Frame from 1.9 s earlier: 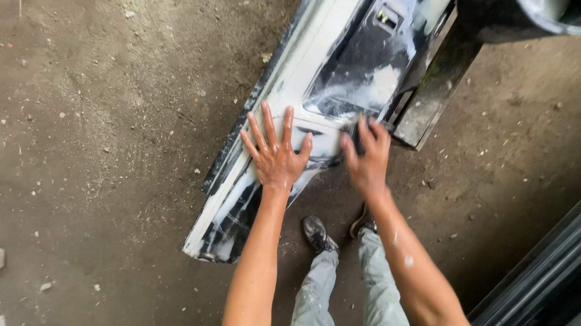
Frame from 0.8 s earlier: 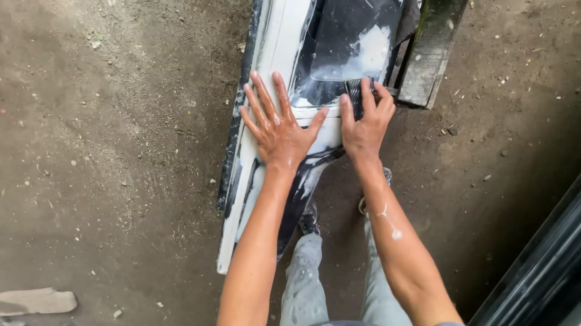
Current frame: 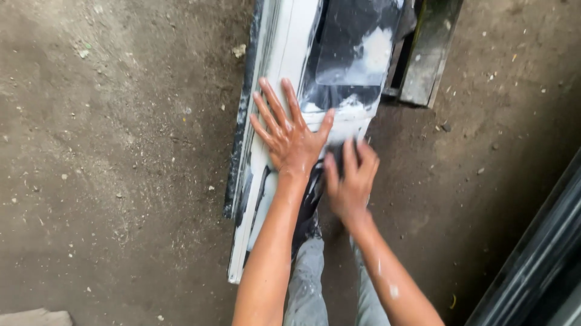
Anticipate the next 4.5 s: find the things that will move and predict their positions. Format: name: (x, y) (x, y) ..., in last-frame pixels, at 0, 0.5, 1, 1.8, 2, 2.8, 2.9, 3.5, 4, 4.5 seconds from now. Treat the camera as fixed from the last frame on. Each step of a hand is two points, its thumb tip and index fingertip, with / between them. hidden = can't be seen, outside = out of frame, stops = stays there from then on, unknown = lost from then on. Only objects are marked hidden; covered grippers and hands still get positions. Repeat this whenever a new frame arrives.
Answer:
black sanding block: (343, 158) (356, 122) (359, 115) (341, 164) (364, 98) (356, 106) (344, 159) (364, 99) (348, 153) (357, 120)
left hand: (333, 110)/(282, 78) (334, 110)/(284, 78) (334, 116)/(285, 83) (332, 107)/(282, 74) (332, 109)/(282, 77) (322, 101)/(273, 70) (329, 109)/(281, 78) (335, 111)/(283, 78) (335, 108)/(281, 75) (334, 112)/(283, 80)
right hand: (329, 159)/(349, 140) (344, 124)/(364, 103) (344, 117)/(369, 97) (325, 171)/(345, 152) (344, 108)/(366, 89) (340, 111)/(365, 87) (330, 161)/(353, 142) (354, 105)/(377, 95) (335, 151)/(357, 139) (344, 118)/(366, 102)

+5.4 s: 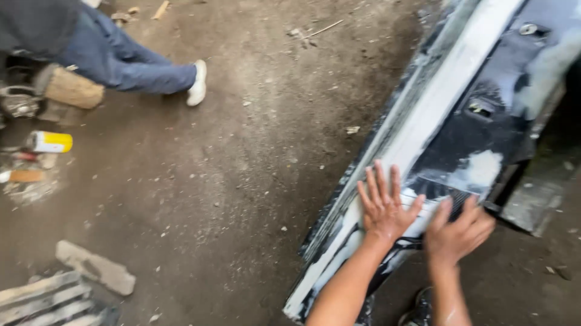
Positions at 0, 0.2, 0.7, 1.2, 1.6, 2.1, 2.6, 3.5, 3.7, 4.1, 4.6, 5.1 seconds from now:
black sanding block: (458, 205) (449, 225) (471, 196) (431, 243) (443, 236) (555, 207) outside (539, 125) (496, 134) (442, 192) (423, 215) (398, 248)
left hand: (422, 202)/(392, 168) (421, 198)/(394, 166) (422, 199)/(394, 165) (420, 195)/(393, 161) (420, 200)/(392, 166) (410, 193)/(388, 163) (403, 193)/(373, 166) (436, 189)/(401, 191) (427, 181)/(392, 182) (329, 261)/(311, 280) (421, 225)/(400, 230) (398, 234)/(381, 261)
right hand: (447, 203)/(468, 205) (435, 219)/(463, 212) (455, 191)/(483, 187) (421, 232)/(448, 226) (431, 231)/(456, 223) (540, 208)/(559, 188) outside unknown

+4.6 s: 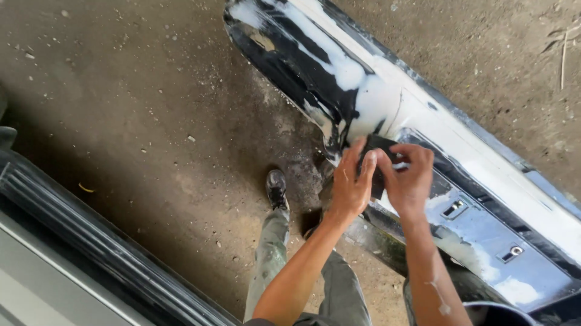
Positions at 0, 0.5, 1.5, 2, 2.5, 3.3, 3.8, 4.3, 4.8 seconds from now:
black sanding block: (379, 159) (340, 130) (311, 106) (339, 134) (321, 104) (298, 71) (313, 56) (383, 99) (319, 25)
left hand: (374, 156)/(354, 134) (357, 132)/(325, 109) (331, 117)/(314, 94) (346, 141)/(335, 120) (327, 117)/(313, 96) (325, 90)/(313, 68) (347, 79)/(332, 51) (390, 100)/(386, 82) (348, 45)/(343, 25)
right hand: (377, 155)/(399, 149) (450, 87)/(457, 95) (465, 99)/(456, 118) (463, 100)/(456, 112) (462, 98)/(452, 111) (463, 101)/(454, 115) (460, 95)/(454, 107) (453, 92)/(450, 107) (454, 91)/(453, 107)

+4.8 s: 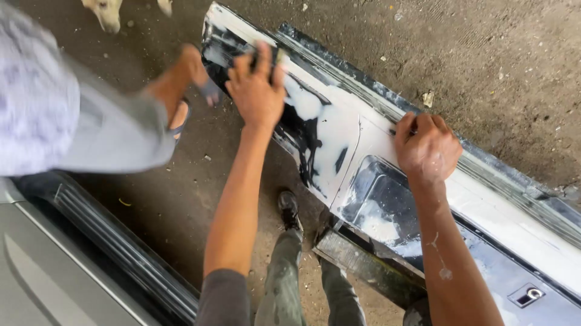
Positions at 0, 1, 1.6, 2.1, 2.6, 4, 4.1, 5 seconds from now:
black sanding block: (264, 62) (319, 66) (372, 133) (363, 103) (318, 78) (468, 183) (539, 235) (557, 220)
left hand: (299, 77)/(288, 59) (325, 52)/(325, 64) (384, 147)/(379, 117) (398, 116)/(393, 90) (352, 96)/(344, 68) (478, 184)/(491, 170) (530, 229)/(549, 214) (567, 232)/(556, 199)
right hand: (414, 114)/(417, 131) (424, 108)/(425, 122) (456, 159)/(461, 163) (533, 219)/(531, 213) (531, 221)/(529, 217) outside outside outside

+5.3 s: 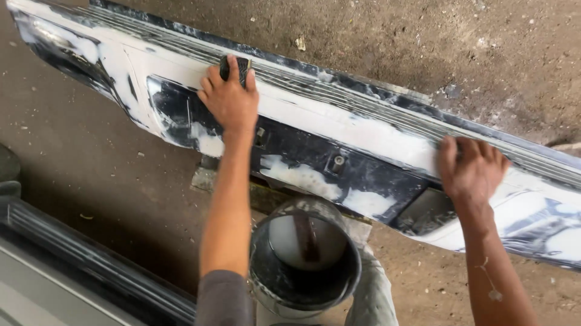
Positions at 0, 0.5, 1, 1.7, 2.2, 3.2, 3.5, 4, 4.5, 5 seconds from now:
black sanding block: (236, 72) (269, 90) (285, 84) (354, 122) (338, 114) (424, 166) (325, 129) (391, 143) (444, 170) (395, 148)
left hand: (273, 76)/(256, 56) (305, 91)/(292, 71) (309, 92)/(293, 72) (374, 130)/(365, 113) (368, 117)/(351, 104) (414, 152)/(400, 143) (362, 132)/(342, 126) (411, 137)/(392, 136) (437, 159)/(428, 149) (394, 138)/(377, 124)
right hand: (441, 137)/(445, 143) (457, 139)/(462, 142) (457, 140)/(461, 143) (459, 154)/(459, 142) (476, 163)/(473, 147) (471, 163)/(470, 148) (479, 162)/(472, 149) (532, 152)/(498, 142) (486, 157)/(479, 153) (489, 154)/(481, 152)

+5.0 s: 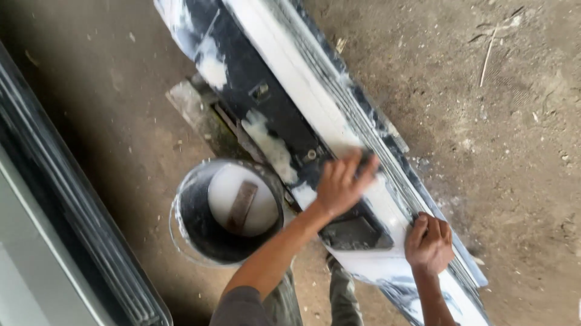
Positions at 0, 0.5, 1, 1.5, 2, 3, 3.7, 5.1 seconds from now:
black sanding block: (364, 164) (378, 187) (364, 172) (352, 150) (400, 206) (230, 181) (296, 226) (453, 290)
left hand: (367, 157)/(363, 135) (385, 199)/(387, 179) (382, 184)/(387, 171) (379, 170)/(368, 156) (407, 208)/(404, 201) (247, 184)/(230, 172) (304, 225)/(296, 215) (456, 285)/(461, 275)
right hand: (425, 213)/(420, 209) (436, 216)/(424, 213) (471, 242)/(447, 223) (469, 243)/(445, 225) (466, 238)/(447, 221) (440, 234)/(437, 229) (464, 291)/(465, 273) (486, 294)/(470, 279)

